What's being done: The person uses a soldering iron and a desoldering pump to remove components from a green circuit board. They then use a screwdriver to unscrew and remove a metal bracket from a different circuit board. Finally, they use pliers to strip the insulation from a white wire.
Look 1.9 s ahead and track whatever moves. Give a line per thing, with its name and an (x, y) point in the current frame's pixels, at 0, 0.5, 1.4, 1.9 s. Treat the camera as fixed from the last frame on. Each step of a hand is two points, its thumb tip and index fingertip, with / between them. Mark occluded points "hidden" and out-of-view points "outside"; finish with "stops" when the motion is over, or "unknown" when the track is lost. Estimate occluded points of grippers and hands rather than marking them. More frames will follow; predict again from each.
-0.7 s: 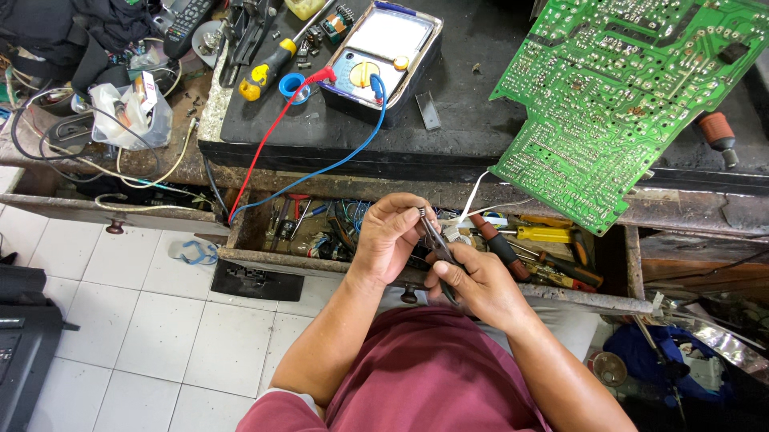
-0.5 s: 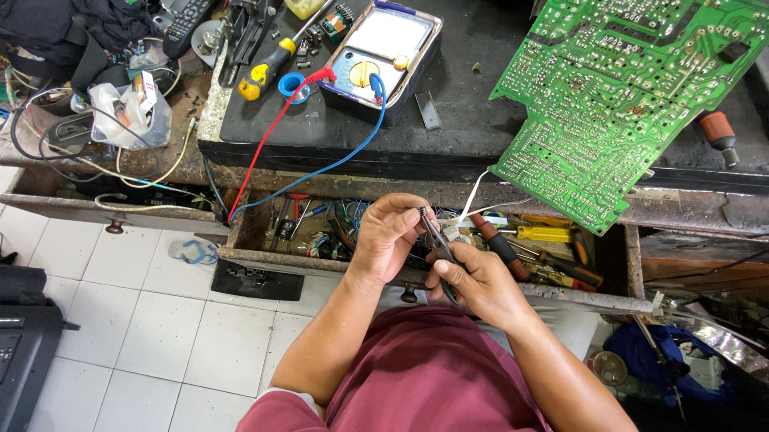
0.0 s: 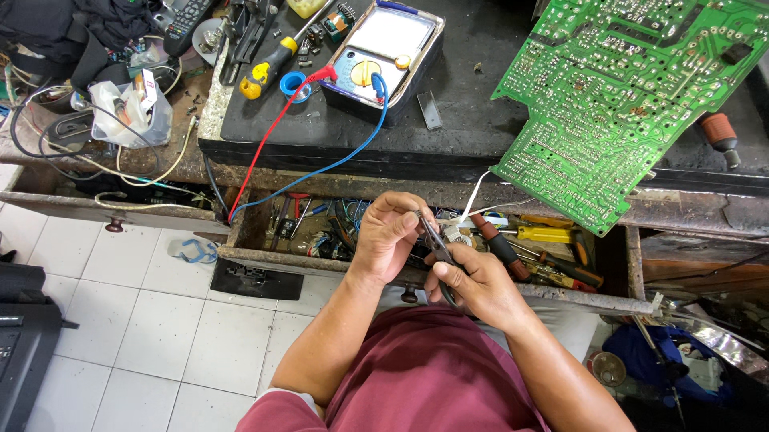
left hand: (420, 216)/(416, 207) (426, 224)/(422, 208) (309, 41)/(311, 31) (414, 89)/(436, 104)
right hand: (435, 266)/(425, 272) (436, 263)/(425, 272) (442, 261)/(433, 258) (442, 269)/(432, 284)

